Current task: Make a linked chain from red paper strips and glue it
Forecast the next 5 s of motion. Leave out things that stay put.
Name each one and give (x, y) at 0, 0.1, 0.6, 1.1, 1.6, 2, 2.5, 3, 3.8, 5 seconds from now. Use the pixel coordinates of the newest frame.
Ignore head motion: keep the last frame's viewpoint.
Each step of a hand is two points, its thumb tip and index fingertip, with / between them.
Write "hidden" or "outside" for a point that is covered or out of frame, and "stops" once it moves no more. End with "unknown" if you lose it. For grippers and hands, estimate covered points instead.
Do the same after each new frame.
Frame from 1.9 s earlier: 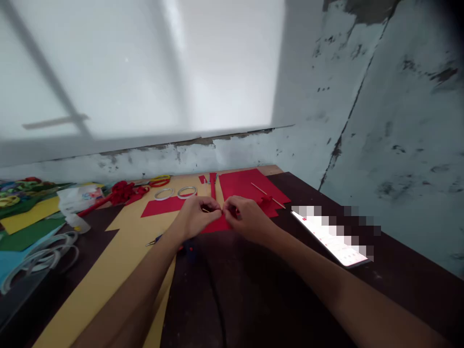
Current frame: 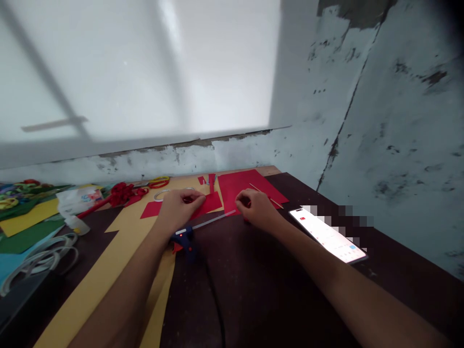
small rectangular piece of red paper: (208, 203) (212, 205) (214, 204) (214, 201) (214, 201) (216, 200) (220, 206) (219, 202) (213, 200) (218, 202)
left hand: (204, 197)/(205, 200) (208, 199)/(208, 203) (206, 200)/(209, 200) (213, 208)/(210, 196) (216, 210)/(211, 198) (218, 205)/(214, 198) (220, 208)/(218, 198) (215, 208)/(217, 204) (217, 205)/(212, 202) (219, 205)/(219, 199)
right hand: (238, 203)/(236, 205) (234, 208)/(230, 209) (228, 221)/(226, 215) (225, 225)/(226, 222) (224, 212)/(225, 215) (224, 208)/(223, 210) (225, 207)/(231, 217) (229, 205)/(230, 215) (222, 217)/(223, 213) (228, 204)/(224, 200)

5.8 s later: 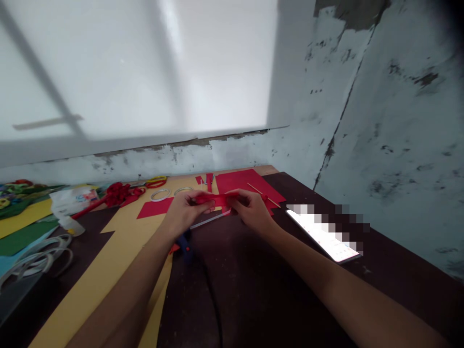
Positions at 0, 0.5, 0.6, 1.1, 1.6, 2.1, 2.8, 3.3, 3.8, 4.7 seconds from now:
right hand: (227, 199)/(225, 201) (227, 200)/(223, 199) (226, 198)/(224, 198) (227, 195)/(227, 198) (226, 199)/(226, 198) (226, 196)/(226, 203) (317, 216)/(325, 235) (346, 236)/(349, 257) (337, 229)/(330, 235) (228, 192)/(229, 199)

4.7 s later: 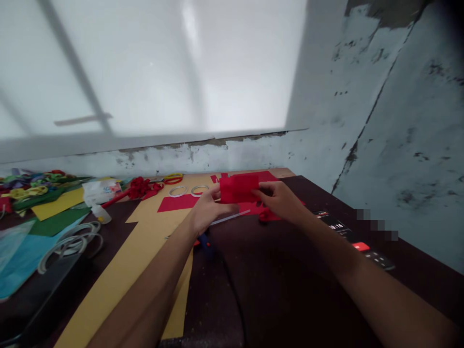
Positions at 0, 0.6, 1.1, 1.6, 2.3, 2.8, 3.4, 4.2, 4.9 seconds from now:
small rectangular piece of red paper: (239, 189) (245, 185) (239, 193) (239, 197) (242, 201) (245, 219) (242, 204) (241, 204) (240, 199)
left hand: (242, 207)/(240, 192) (230, 196)/(229, 179) (237, 190)/(233, 192) (230, 184)/(232, 192) (240, 193)/(236, 199) (246, 208)/(239, 217) (249, 212)/(248, 200) (242, 197)/(248, 198) (240, 194)/(237, 191)
right hand: (252, 191)/(251, 198) (257, 186)/(260, 191) (248, 197)/(243, 196) (241, 211)/(239, 209) (242, 205)/(237, 204) (249, 198)/(246, 199) (250, 196)/(248, 196) (248, 202)/(245, 195) (253, 193)/(252, 193)

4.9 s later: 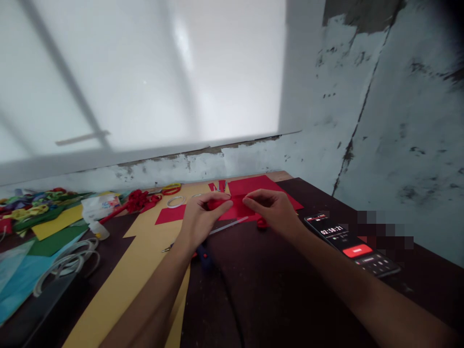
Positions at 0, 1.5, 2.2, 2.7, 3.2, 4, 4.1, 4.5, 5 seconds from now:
right hand: (245, 201)/(246, 201) (245, 200)/(247, 200) (243, 206)/(241, 206) (248, 199)/(246, 201) (249, 199)/(247, 199) (247, 201)/(246, 201) (246, 202)/(244, 203) (245, 202)/(245, 205) (247, 204)/(247, 191)

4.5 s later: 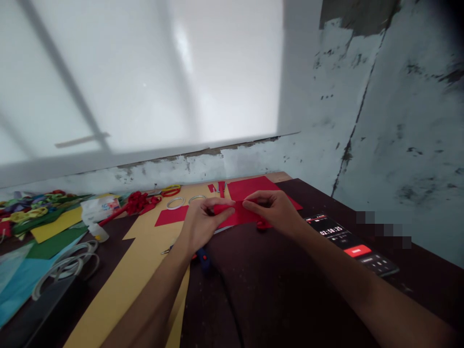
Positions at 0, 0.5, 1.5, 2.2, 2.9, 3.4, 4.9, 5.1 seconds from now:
small rectangular piece of red paper: (233, 214) (234, 211) (233, 207) (233, 210) (234, 212) (234, 213) (242, 215) (246, 211)
right hand: (244, 203)/(244, 206) (246, 206)/(246, 192) (247, 210)/(242, 197) (247, 210)/(242, 199) (246, 203)/(243, 201) (246, 203)/(243, 201) (248, 206)/(245, 203) (253, 200)/(249, 199)

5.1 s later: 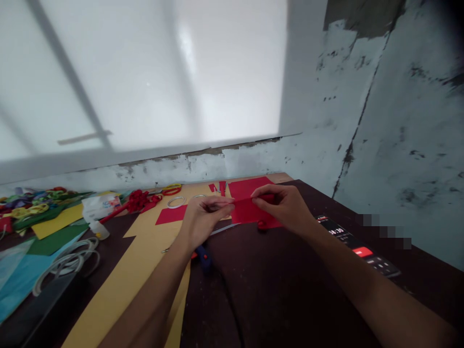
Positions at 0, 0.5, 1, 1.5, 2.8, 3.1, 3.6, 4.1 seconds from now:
small rectangular piece of red paper: (248, 211) (246, 214) (241, 218) (239, 213) (243, 215) (245, 213) (240, 221) (242, 210)
left hand: (236, 207)/(235, 202) (238, 208)/(236, 203) (242, 210)/(243, 205) (237, 206)/(237, 201) (237, 205)/(236, 203) (237, 205)/(237, 202) (239, 210)/(238, 206) (230, 204)/(225, 201)
right hand: (255, 200)/(251, 199) (253, 203)/(249, 202) (248, 207)/(244, 205) (250, 204)/(248, 197) (251, 203)/(247, 200) (252, 201)/(249, 200) (244, 208)/(241, 206) (253, 196)/(248, 193)

